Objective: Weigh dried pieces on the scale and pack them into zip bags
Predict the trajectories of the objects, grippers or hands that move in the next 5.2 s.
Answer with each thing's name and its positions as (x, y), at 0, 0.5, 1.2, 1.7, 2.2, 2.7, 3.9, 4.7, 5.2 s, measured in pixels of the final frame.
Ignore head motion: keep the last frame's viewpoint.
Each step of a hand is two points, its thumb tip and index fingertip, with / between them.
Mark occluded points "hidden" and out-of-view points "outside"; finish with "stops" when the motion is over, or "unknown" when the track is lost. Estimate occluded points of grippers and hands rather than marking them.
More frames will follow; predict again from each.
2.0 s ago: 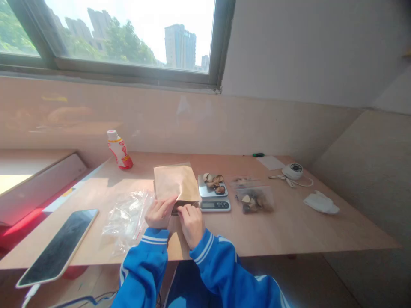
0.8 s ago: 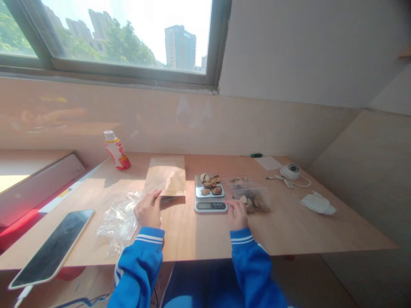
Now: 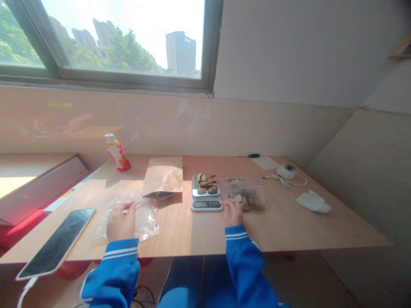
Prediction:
clear zip bag with red seal: (130, 208) (135, 190) (176, 187) (194, 186) (187, 199) (183, 203) (184, 205) stops
handful of brown dried slices: (207, 189) (207, 189) (207, 189) (207, 189) (207, 189) (207, 189) (204, 190) (205, 190) (191, 190)
left hand: (133, 206)/(133, 203) (137, 199)/(136, 196) (179, 207)/(180, 197) (193, 199)/(190, 186) (170, 201)/(172, 198) (171, 200)/(173, 200) stops
right hand: (228, 204)/(220, 204) (222, 207)/(215, 206) (183, 199)/(179, 198) (193, 191)/(191, 192) (208, 182)/(206, 181) (215, 192)/(211, 186) (200, 193)/(198, 185) (201, 192)/(199, 190) (189, 193)/(189, 188)

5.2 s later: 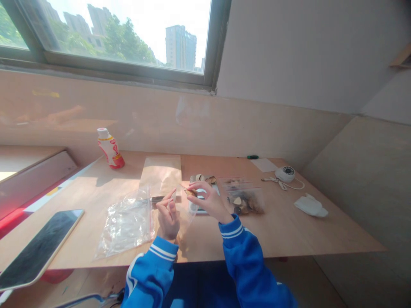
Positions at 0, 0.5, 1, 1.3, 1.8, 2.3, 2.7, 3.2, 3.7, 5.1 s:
handful of brown dried slices: (191, 192) (184, 218) (180, 221) (181, 221) (181, 222) stops
small brown dried slices: (208, 185) (208, 185) (210, 184) (210, 184) (184, 211) hidden hidden hidden hidden hidden
dark-edged dried slices: (212, 180) (212, 180) (212, 180) (212, 180) (212, 180) (210, 181) (212, 183) (206, 179) (173, 201) hidden
pale round dried slice: (200, 177) (200, 177) (200, 177) (200, 177) (200, 177) (200, 177) (200, 177) (200, 177) (200, 177) (175, 196)
right hand: (190, 197)/(189, 190) (197, 189)/(190, 195) (208, 187)/(207, 184) (207, 185)/(204, 182) (180, 207)/(185, 218) (210, 184)/(209, 176) (212, 183)/(210, 183) (206, 182)/(206, 179) (181, 190)/(177, 188) (176, 197)/(174, 192)

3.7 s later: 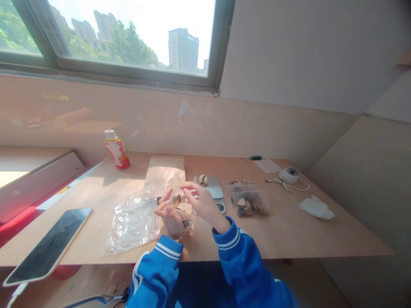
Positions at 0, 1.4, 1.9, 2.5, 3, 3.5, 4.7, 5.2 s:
clear zip bag with red seal: (182, 213) (183, 213) (181, 213) (185, 209) (204, 213) (211, 220) stops
handful of brown dried slices: (186, 223) (186, 224) (185, 223) (190, 216) (208, 219) (212, 230) stops
pale round dried slice: (204, 180) (179, 196) (178, 207) (181, 207) (197, 213) (207, 219) stops
left hand: (170, 207)/(169, 204) (169, 206)/(168, 203) (167, 207)/(167, 204) (169, 208)/(172, 199) (187, 196)/(187, 195) (197, 202)/(197, 207) (194, 202)/(194, 205) (194, 202)/(194, 205)
right hand: (185, 190)/(181, 188) (180, 196)/(178, 192) (186, 193)/(181, 192) (195, 205)/(200, 188) (220, 200)/(210, 200) (228, 206)/(226, 207) stops

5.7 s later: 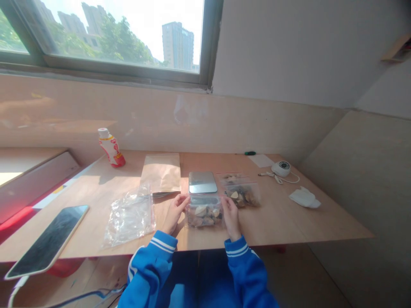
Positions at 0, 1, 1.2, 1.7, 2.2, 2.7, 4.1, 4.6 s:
right hand: (222, 199)/(219, 199) (220, 200)/(219, 200) (220, 200)/(219, 200) (218, 200)/(215, 199) (215, 201)/(214, 200) (218, 200)/(216, 200) (212, 203)/(211, 201) (211, 203)/(210, 202)

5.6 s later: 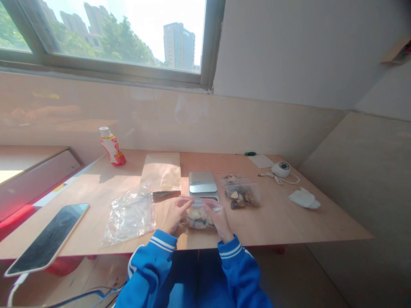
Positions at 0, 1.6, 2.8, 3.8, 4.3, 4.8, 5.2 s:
clear zip bag with red seal: (200, 214) (201, 216) (239, 185) stops
handful of brown dried slices: (200, 223) (202, 225) hidden (239, 194) stops
left hand: (194, 200)/(193, 201) (186, 195)/(196, 202) (188, 197)/(193, 204) (160, 188)/(164, 181) (159, 189)/(163, 183) stops
right hand: (204, 204)/(203, 201) (221, 200)/(211, 205) (234, 185)/(242, 179) (169, 207)/(163, 198) unknown

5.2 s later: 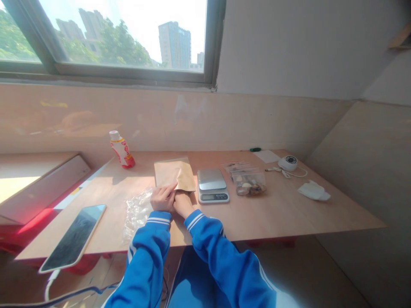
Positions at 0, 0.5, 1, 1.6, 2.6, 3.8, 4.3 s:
few dark dried slices: hidden (179, 199) (214, 185) (210, 180) (212, 178) stops
long tan dried slice: hidden hidden (178, 213) (178, 213) (174, 221) (215, 184) (215, 184)
right hand: (173, 198)/(170, 197) (179, 201)/(174, 198) (209, 183)/(207, 178) (212, 177)/(213, 169) (174, 223)/(175, 215) (181, 203)/(171, 198) unknown

